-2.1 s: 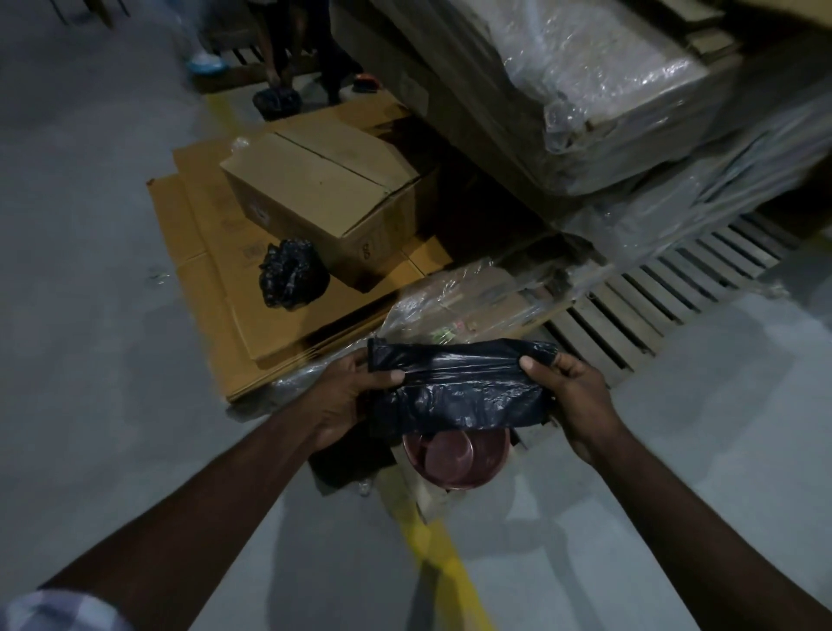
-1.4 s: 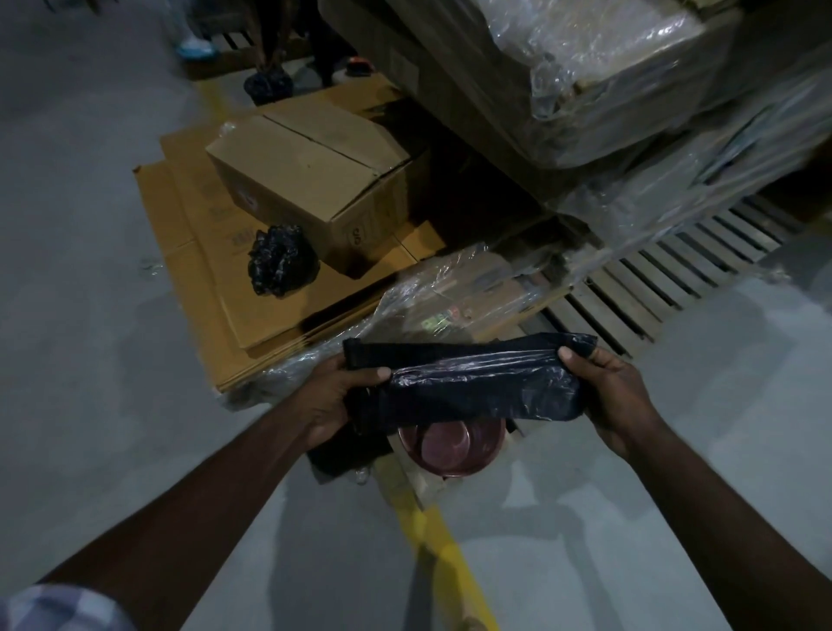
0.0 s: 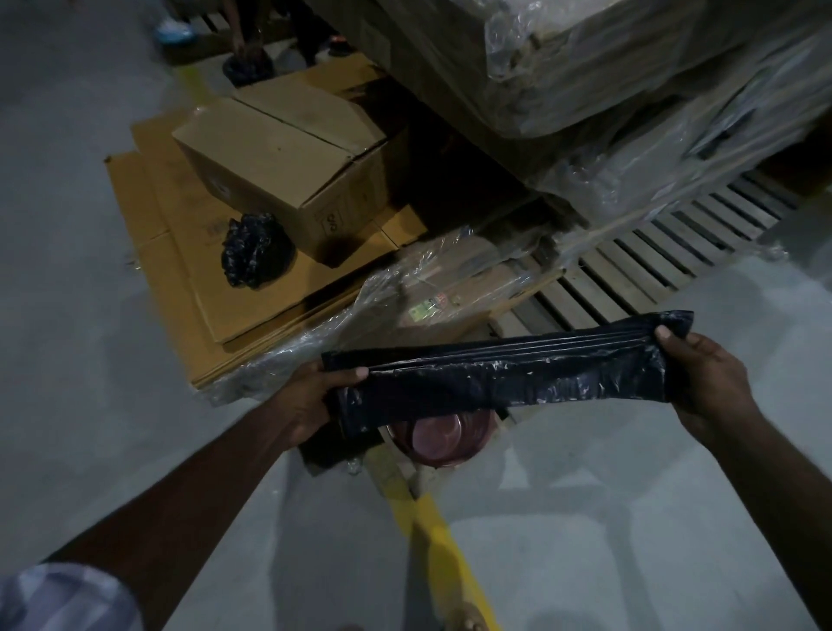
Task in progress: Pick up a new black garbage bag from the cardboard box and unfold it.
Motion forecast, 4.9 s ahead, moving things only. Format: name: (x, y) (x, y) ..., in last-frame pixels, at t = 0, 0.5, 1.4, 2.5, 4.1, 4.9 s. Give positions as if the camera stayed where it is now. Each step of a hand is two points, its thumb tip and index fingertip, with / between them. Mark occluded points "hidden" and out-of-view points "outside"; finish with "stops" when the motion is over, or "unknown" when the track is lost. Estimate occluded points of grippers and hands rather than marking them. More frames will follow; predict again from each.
folded black garbage bag: (507, 373) (513, 368) hidden hidden hidden (446, 445)
right hand: (660, 336)/(655, 332) (681, 331)/(682, 333) unknown

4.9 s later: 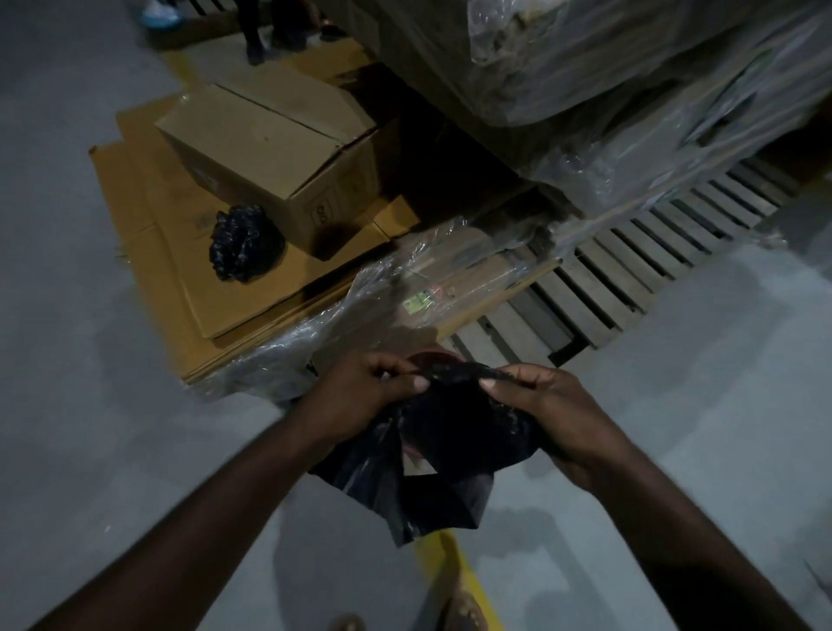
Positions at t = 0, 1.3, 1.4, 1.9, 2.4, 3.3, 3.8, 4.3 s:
folded black garbage bag: (435, 442) (424, 411) (421, 407) (438, 381) (460, 387) (391, 446) (416, 404) (357, 336)
left hand: (425, 383)/(426, 385) (416, 342)/(410, 346) (411, 336)/(403, 340) (373, 350)/(363, 346) (360, 382)/(365, 375) (391, 350)/(377, 299) (377, 424)/(387, 416) (312, 353)/(305, 329)
right hand: (483, 385)/(479, 391) (507, 369)/(505, 363) (522, 357)/(515, 362) (578, 333)/(579, 317) (624, 310)/(627, 288) (423, 390)/(420, 358) (431, 365)/(413, 346) (310, 383)/(339, 340)

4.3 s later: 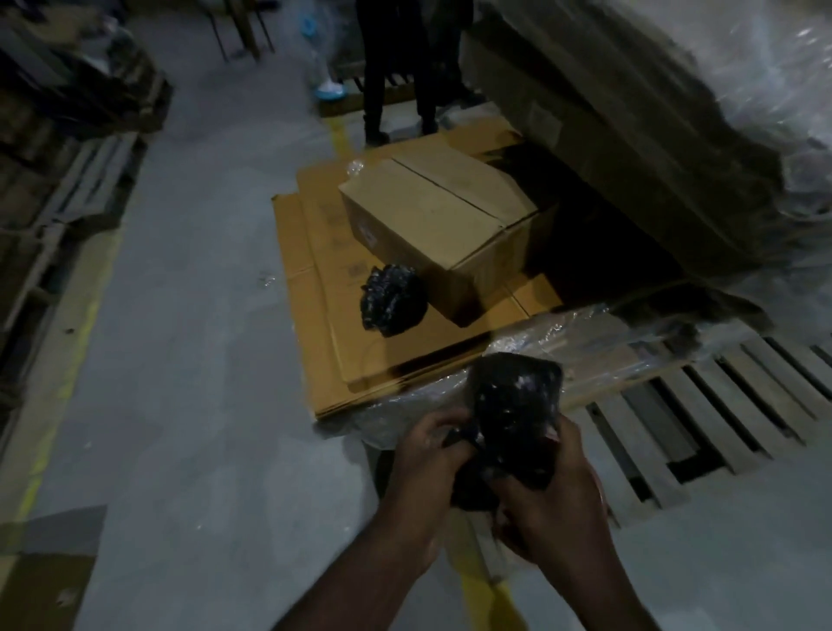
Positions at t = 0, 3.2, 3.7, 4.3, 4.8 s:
folded black garbage bag: (510, 423) hidden (392, 297) stops
crumpled black garbage bag: (393, 299) hidden hidden hidden (424, 439)

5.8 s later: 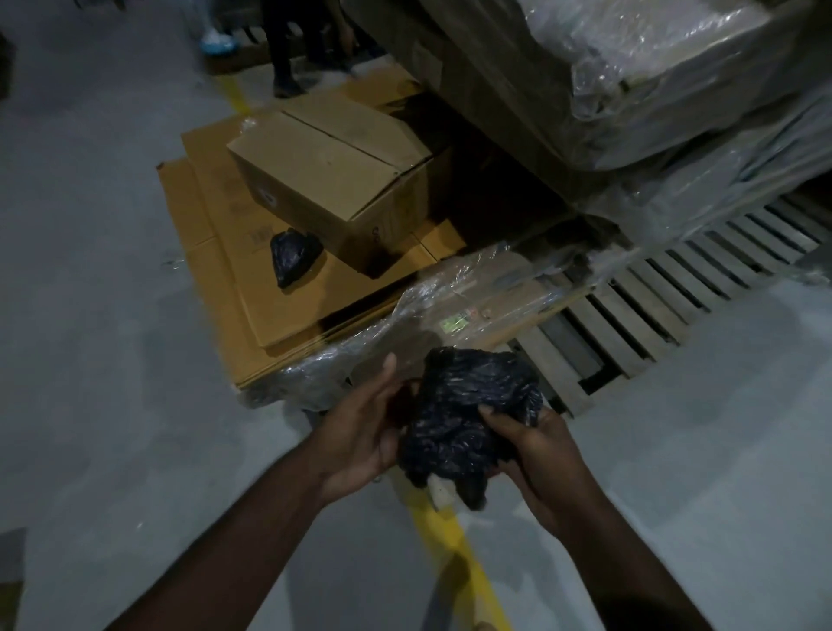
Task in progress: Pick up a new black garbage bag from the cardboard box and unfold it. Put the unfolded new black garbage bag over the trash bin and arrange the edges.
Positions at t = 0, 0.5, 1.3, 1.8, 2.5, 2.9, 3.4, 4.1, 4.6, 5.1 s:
crumpled black garbage bag: (468, 419) (467, 423) (513, 390) hidden hidden hidden (529, 390) (489, 379) (499, 415) (483, 414)
left hand: (408, 362)/(444, 390) (419, 407)/(444, 396) (382, 422)/(414, 414) unknown
right hand: (483, 408)/(485, 381) (509, 397)/(500, 378) (615, 358)/(606, 336) unknown

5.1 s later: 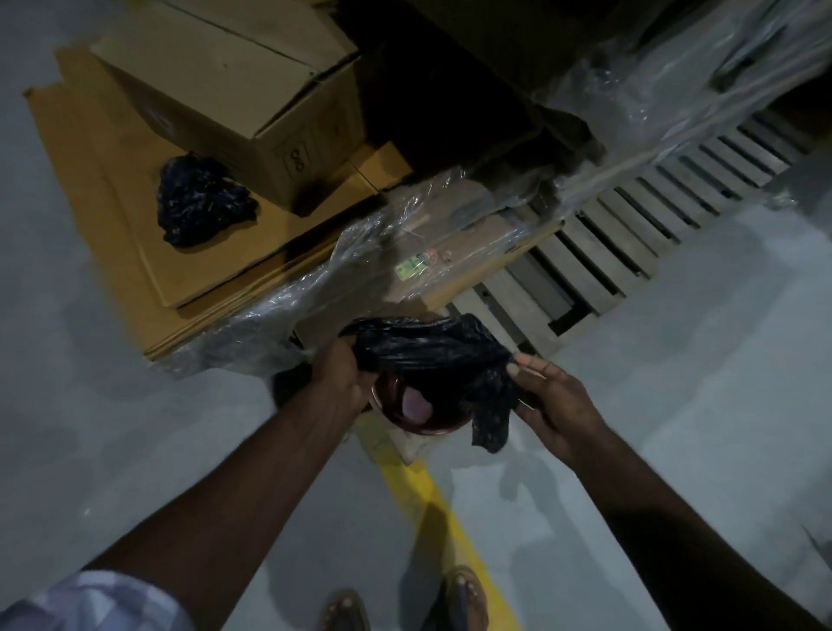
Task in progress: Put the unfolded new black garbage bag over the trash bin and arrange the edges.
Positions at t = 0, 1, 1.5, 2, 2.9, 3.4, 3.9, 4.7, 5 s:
crumpled black garbage bag: (435, 364) (448, 438) (453, 400) (438, 373) (429, 357) (429, 380) (429, 397) (426, 382) (430, 382)
left hand: (365, 347)/(380, 335) (429, 384)/(434, 340) (379, 378)/(399, 332) (359, 390)/(350, 335) (364, 376)/(357, 321) (380, 414)/(356, 358) (364, 435)/(352, 375) (371, 359)/(361, 352) (370, 347)/(355, 345)
right hand: (508, 372)/(507, 362) (450, 417)/(425, 406) (492, 386)/(504, 371) (488, 376)/(481, 375) (484, 344)/(480, 347) (488, 402)/(488, 369) (493, 412)/(502, 403) (501, 359)/(496, 368) (497, 353)/(502, 363)

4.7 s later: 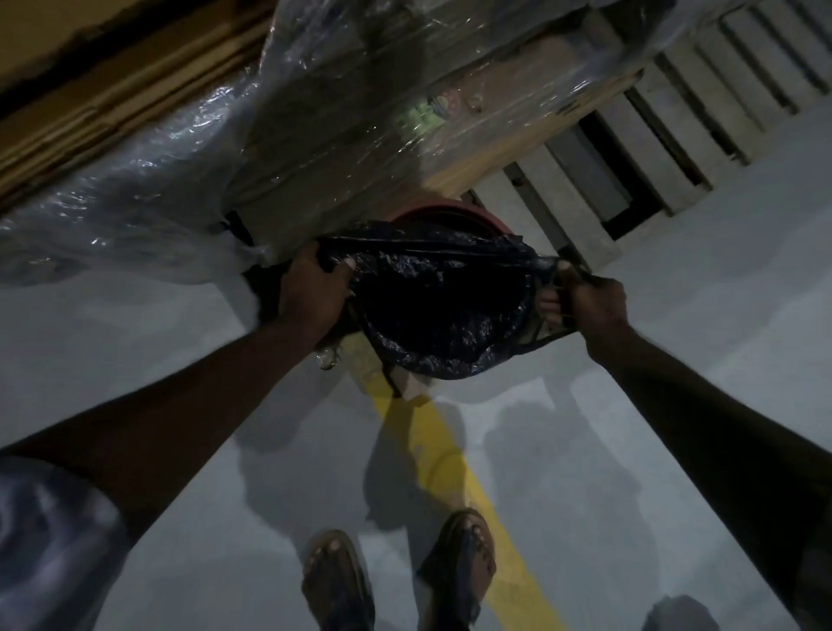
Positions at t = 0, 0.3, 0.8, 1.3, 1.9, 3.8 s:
crumpled black garbage bag: (439, 299) (444, 299) (448, 294) (448, 284) (440, 296) (437, 276)
left hand: (353, 261)/(339, 251) (352, 243)/(330, 240) (401, 264)/(393, 219) (392, 195)/(383, 204) (365, 218)/(351, 230) (357, 328)/(367, 323)
right hand: (558, 266)/(546, 281) (550, 258)/(553, 273) (537, 261)/(529, 256) (540, 209)/(540, 222) (536, 241)/(539, 229) (513, 316)/(505, 320)

